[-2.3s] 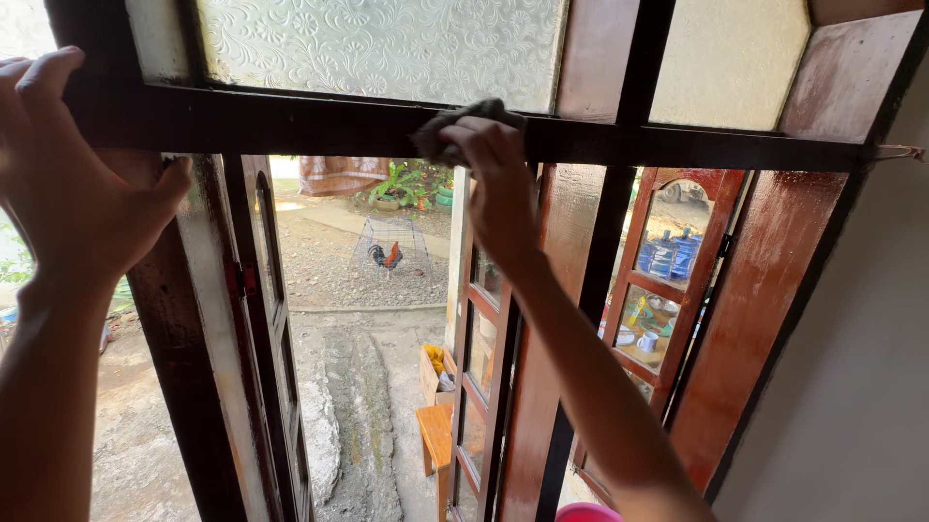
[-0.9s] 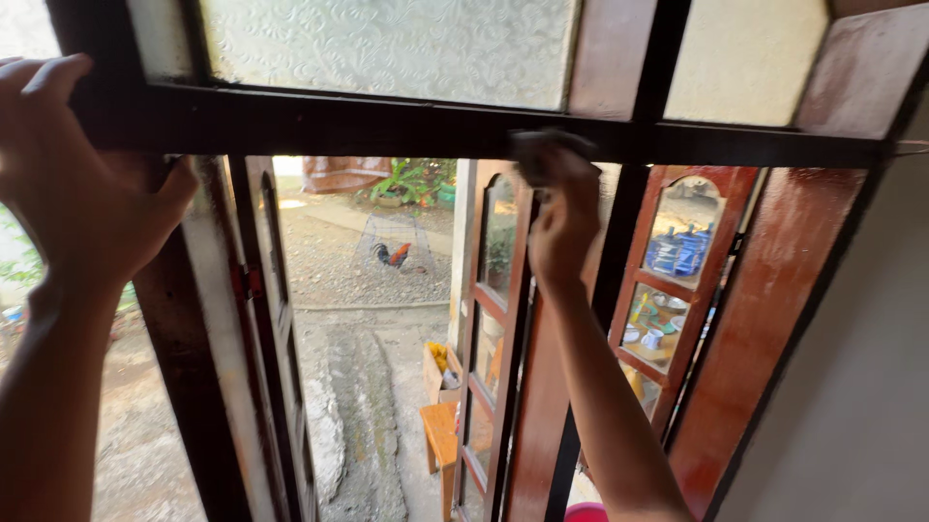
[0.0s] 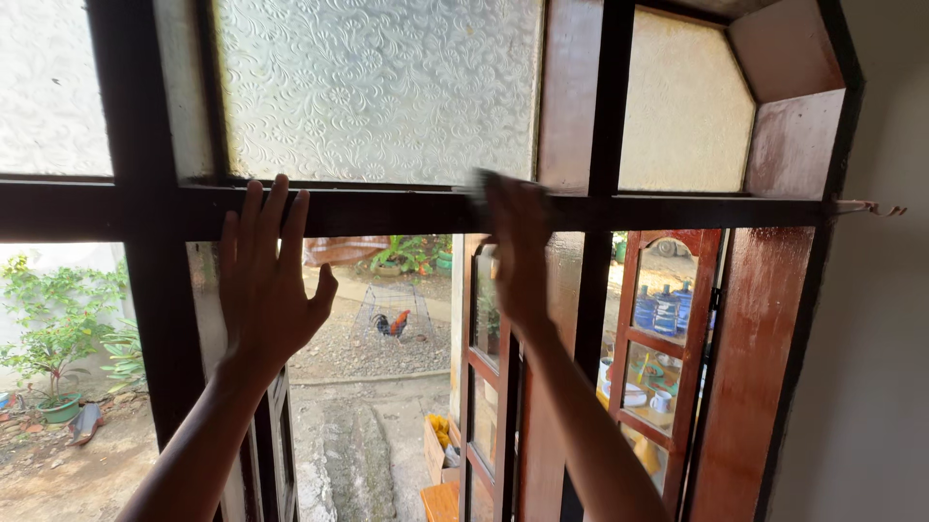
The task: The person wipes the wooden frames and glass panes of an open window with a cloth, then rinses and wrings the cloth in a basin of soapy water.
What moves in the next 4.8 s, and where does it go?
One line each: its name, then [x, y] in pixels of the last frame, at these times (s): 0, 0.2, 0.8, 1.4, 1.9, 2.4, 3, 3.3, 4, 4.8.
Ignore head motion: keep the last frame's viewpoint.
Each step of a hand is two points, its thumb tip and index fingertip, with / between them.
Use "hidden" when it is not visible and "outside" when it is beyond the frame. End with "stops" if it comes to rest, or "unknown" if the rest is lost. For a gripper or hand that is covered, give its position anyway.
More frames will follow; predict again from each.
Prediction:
gray-brown cloth: [501, 196] [581, 196] [576, 197] [629, 143] [607, 229] [450, 377] [410, 491] [402, 501] [408, 521] [450, 512]
left hand: [324, 266]/[298, 194] [326, 268]/[300, 194] [342, 291]/[321, 224] [363, 372]/[361, 307] [425, 408]/[421, 345] [452, 424]/[417, 371] [384, 483]/[387, 473] [367, 494]/[372, 477] [373, 514]/[376, 505] outside/[361, 517]
right hand: [505, 232]/[496, 192] [577, 216]/[575, 176] [563, 232]/[571, 190] [630, 177]/[627, 142] [627, 268]/[613, 232] [481, 352]/[474, 333] [449, 463]/[434, 453] [438, 493]/[430, 467] outside/[425, 474] [502, 452]/[497, 434]

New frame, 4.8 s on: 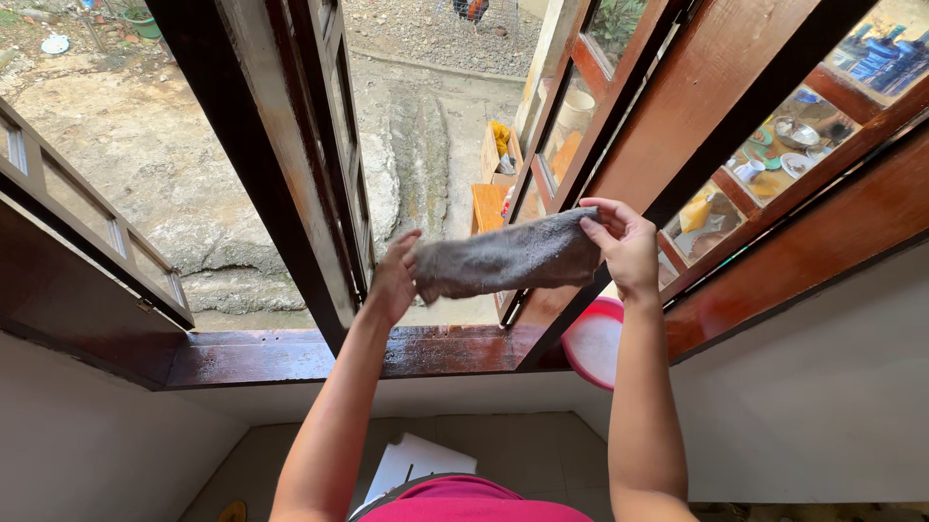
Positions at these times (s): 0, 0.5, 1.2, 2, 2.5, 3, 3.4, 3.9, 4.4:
gray-brown cloth: [508, 258] [489, 250] [477, 245] [499, 251] [530, 275] [467, 262] [509, 227] [501, 249] [489, 255]
left hand: [410, 246]/[418, 239] [419, 218]/[415, 197] [396, 215]/[393, 196] [415, 199]/[417, 206] [353, 239]/[364, 217] [478, 161]/[502, 138] [463, 209]/[494, 212] [488, 227]/[496, 219] [476, 222]/[478, 216]
right hand: [583, 221]/[583, 201] [582, 231]/[593, 222] [575, 229]/[574, 224] [595, 216]/[592, 221] [601, 237]/[604, 236] [502, 169]/[506, 166] [555, 171]/[534, 179] [519, 245]/[506, 231] [523, 235]/[492, 228]

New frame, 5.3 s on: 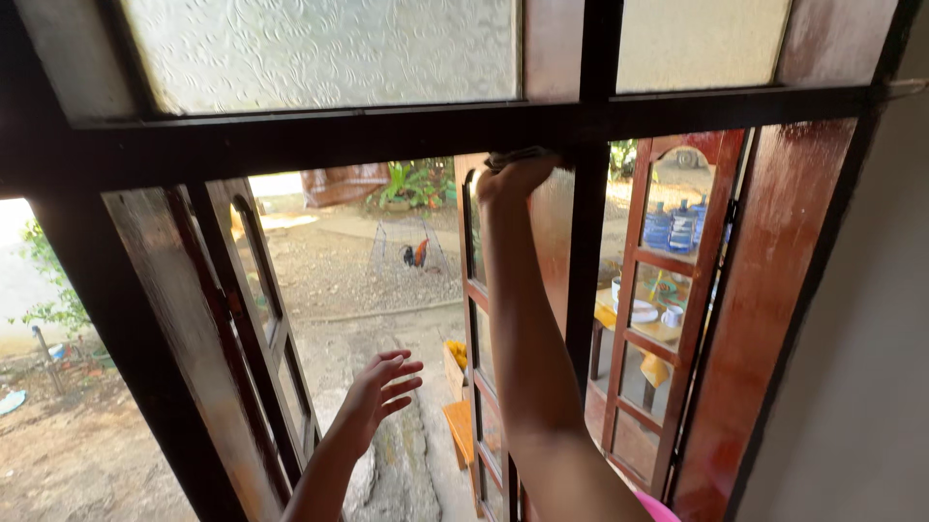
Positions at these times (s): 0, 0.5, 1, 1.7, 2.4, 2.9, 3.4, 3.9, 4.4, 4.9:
gray-brown cloth: [523, 157] [527, 159] [334, 180] [443, 159] [343, 173] [393, 161] [321, 176] [175, 199] [166, 198] [248, 157]
left hand: [395, 360]/[406, 357] [390, 390]/[403, 389] [369, 401]/[382, 399] [333, 419]/[348, 420] [328, 439]/[346, 439] [317, 448]/[339, 446] [292, 464]/[311, 460] [263, 492]/[278, 488] [265, 495]/[285, 488] [269, 498]/[287, 493]
right hand: [539, 131]/[522, 126] [587, 145]/[551, 133] [484, 151]/[461, 133] [495, 143]/[463, 148] [404, 162]/[372, 150] [441, 141]/[398, 149] [365, 143]/[336, 126] [255, 156]/[222, 138] [235, 183]/[204, 178] [274, 183]/[244, 185]

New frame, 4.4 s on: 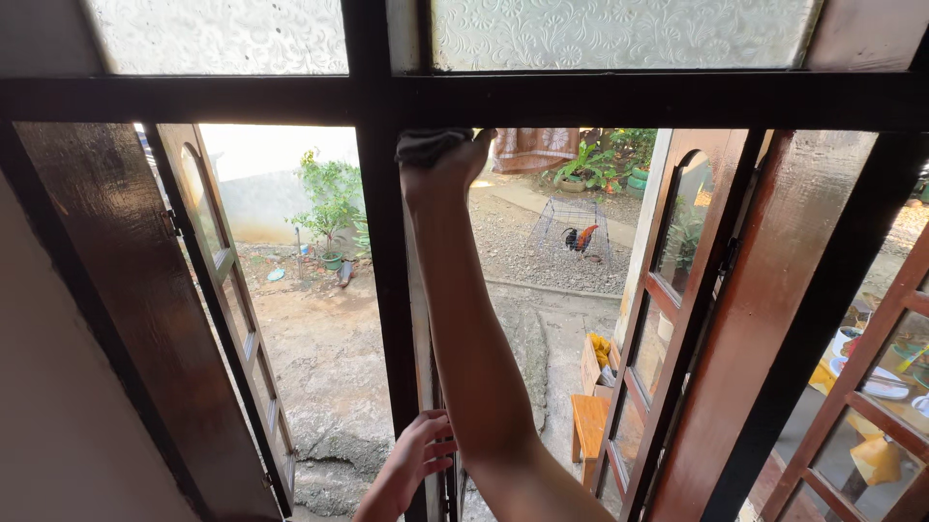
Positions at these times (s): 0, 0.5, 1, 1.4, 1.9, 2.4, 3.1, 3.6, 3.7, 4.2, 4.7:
gray-brown cloth: [431, 145] [509, 116] [475, 163] [377, 183] [403, 155] [384, 238] [406, 289] [340, 162] [352, 237] [342, 192] [334, 143]
left hand: [440, 417]/[450, 417] [440, 421]/[450, 422] [430, 424]/[443, 422] [434, 436]/[446, 440] [433, 437]/[443, 440] [455, 446]/[463, 447] [453, 432]/[467, 438] [449, 428]/[462, 428] [449, 427]/[463, 428] [432, 403]/[443, 396] [372, 364]/[379, 355]
right hand: [485, 139]/[465, 131] [523, 144]/[500, 142] [466, 166]/[460, 152] [391, 209]/[396, 174] [411, 171]/[418, 130] [378, 263]/[391, 221] [413, 287]/[423, 258] [362, 187]/[329, 162] [366, 247]/[335, 228] [366, 221]/[333, 199] [370, 180]/[328, 150]

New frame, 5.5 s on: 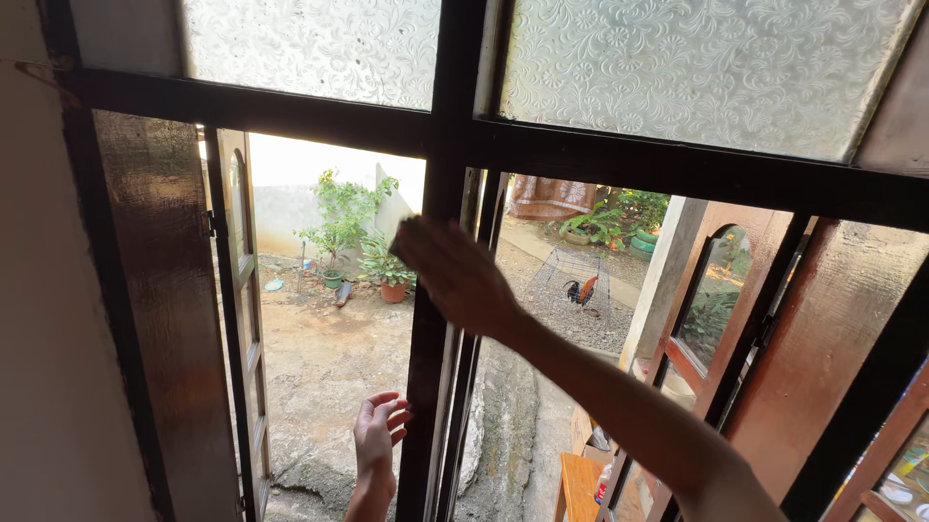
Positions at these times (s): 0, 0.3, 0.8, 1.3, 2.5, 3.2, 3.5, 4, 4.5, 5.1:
gray-brown cloth: [406, 242] [397, 349] [404, 246] [401, 376] [411, 408] [484, 455] [492, 471] [469, 467] [478, 481] [510, 205]
wooden window sash with glass panes: [467, 362] [467, 362] [467, 362] [467, 362] [467, 362] [467, 362] [467, 362] [504, 308] [510, 310] [555, 346]
left hand: [392, 403]/[397, 395] [384, 409]/[389, 398] [376, 429]/[382, 421] [369, 427]/[372, 420] [407, 457]/[410, 447] [480, 455]/[485, 439] [487, 460]/[489, 451] [474, 459]/[464, 447] [479, 467]/[463, 456] [500, 230]/[506, 197]
right hand: [430, 273]/[401, 244] [419, 367]/[393, 346] [427, 282]/[395, 256] [416, 387]/[388, 369] [415, 429]/[399, 414] [539, 391]/[530, 378] [538, 310]/[527, 305] [513, 281]/[490, 286] [509, 278]/[493, 285] [549, 304]/[540, 303]

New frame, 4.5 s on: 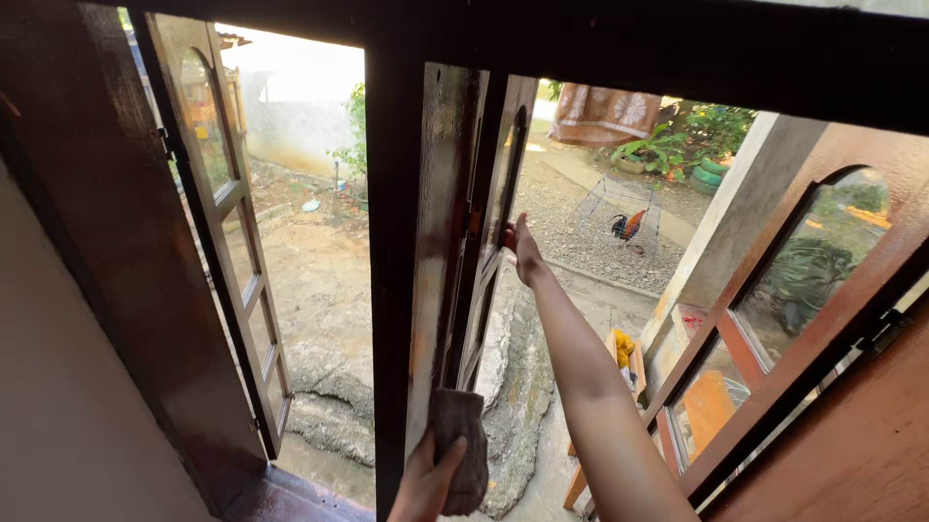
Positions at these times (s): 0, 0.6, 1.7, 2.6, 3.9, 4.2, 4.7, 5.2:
gray-brown cloth: [460, 447] [515, 110] [561, 107] [582, 115] [517, 106] [495, 111] [532, 86] [543, 88]
wooden window sash with glass panes: [489, 276] [526, 346] [583, 362] [680, 410] [595, 355] [562, 316] [530, 300] [569, 344]
left hand: [462, 434]/[448, 415] [499, 150]/[507, 97] [540, 136]/[568, 81] [575, 130]/[602, 86] [549, 105]/[554, 79] [526, 117]/[518, 123] [571, 91]/[571, 87] [570, 98]/[572, 81]
right hand: [523, 213]/[504, 221] [568, 249]/[559, 246] [581, 258]/[575, 253] [613, 202]/[594, 203] [585, 189]/[563, 195] [555, 180]/[536, 196] [551, 172]/[533, 187] [595, 184]/[569, 192]

